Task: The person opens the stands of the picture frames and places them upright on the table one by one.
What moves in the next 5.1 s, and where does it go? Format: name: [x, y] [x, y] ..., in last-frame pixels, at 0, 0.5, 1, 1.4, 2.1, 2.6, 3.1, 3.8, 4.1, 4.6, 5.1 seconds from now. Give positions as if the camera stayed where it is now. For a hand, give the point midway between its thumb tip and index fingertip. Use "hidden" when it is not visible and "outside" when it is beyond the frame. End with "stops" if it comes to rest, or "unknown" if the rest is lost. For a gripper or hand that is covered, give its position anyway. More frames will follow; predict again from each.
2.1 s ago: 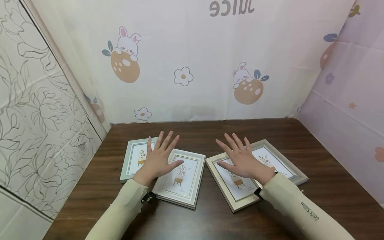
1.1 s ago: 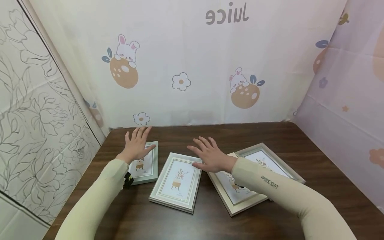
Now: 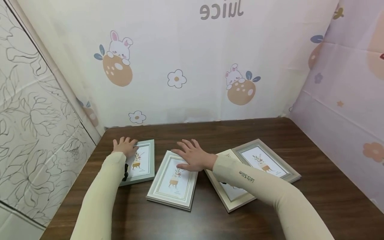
pale green picture frame: [136, 162] [137, 162] [136, 156] [135, 154] [136, 150] [142, 138] [164, 141] [177, 137] [183, 141] [187, 146] [191, 148]
left hand: [142, 144] [141, 144] [138, 134] [137, 130] [138, 125] [146, 117] [167, 122] [174, 124] [177, 129] [180, 135] [184, 138]
right hand: [179, 159] [182, 157] [185, 150] [189, 146] [195, 144] [205, 136] [215, 131] [224, 131] [229, 134] [225, 137] [213, 139]

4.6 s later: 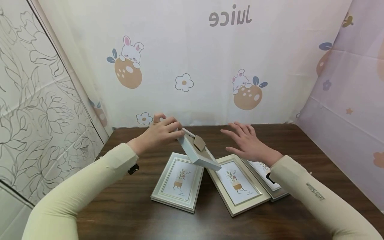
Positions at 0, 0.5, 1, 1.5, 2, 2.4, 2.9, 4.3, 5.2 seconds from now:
pale green picture frame: [194, 147] [198, 149] [201, 149] [202, 150] [201, 151] [201, 151] [202, 151] [199, 142] [201, 141]
left hand: [186, 137] [190, 139] [194, 139] [195, 140] [195, 139] [195, 139] [196, 139] [200, 126] [203, 121]
right hand: [231, 140] [219, 142] [215, 143] [216, 142] [222, 137] [221, 137] [219, 139] [233, 133] [225, 142]

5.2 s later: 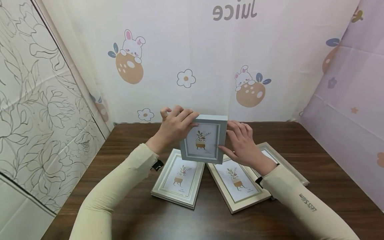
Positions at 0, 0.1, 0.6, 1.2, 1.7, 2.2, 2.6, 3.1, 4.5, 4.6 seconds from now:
pale green picture frame: [203, 139] [203, 139] [203, 134] [201, 126] stops
left hand: [205, 118] [205, 117] [206, 113] [205, 108] [203, 110] [204, 111] [204, 108] [203, 111] [204, 122] [204, 125]
right hand: [227, 140] [227, 140] [229, 135] [226, 126] [223, 126] [223, 127] [222, 126] [222, 126] [229, 127] [229, 129]

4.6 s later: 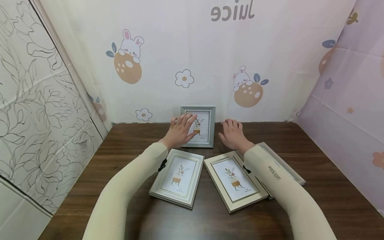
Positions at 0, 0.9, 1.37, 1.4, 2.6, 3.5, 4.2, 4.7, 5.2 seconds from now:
white picture frame: [177, 177] [177, 177] [177, 177] [177, 177] [178, 172] [178, 165] [179, 165] [179, 160] [184, 153]
left hand: [202, 125] [199, 150] [194, 156] [194, 156] [194, 148] [192, 140] [190, 140] [191, 135] [194, 132]
right hand: [227, 129] [223, 143] [219, 151] [218, 152] [223, 148] [229, 145] [229, 145] [230, 142] [231, 139]

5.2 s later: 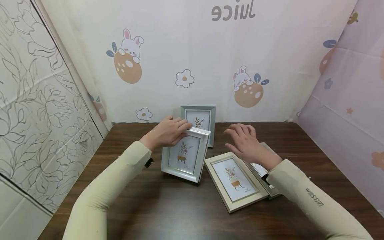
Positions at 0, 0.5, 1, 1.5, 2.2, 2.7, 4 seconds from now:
white picture frame: [184, 153] [186, 148] [186, 143] [189, 139] [194, 136] [199, 138] [209, 148]
left hand: [195, 131] [199, 127] [199, 126] [201, 128] [199, 133] [199, 136] [205, 148]
right hand: [232, 139] [232, 140] [232, 142] [234, 141] [235, 139] [240, 137] [232, 138]

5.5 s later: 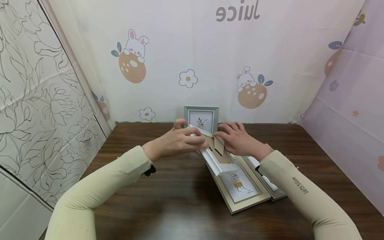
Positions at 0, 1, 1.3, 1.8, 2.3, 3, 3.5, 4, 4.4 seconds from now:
white picture frame: [213, 151] [213, 151] [212, 152] [213, 152] [213, 152] [211, 151] [207, 148] [203, 143] [200, 139]
left hand: [210, 149] [210, 151] [210, 151] [211, 151] [212, 151] [210, 149] [209, 146] [207, 143] [204, 136]

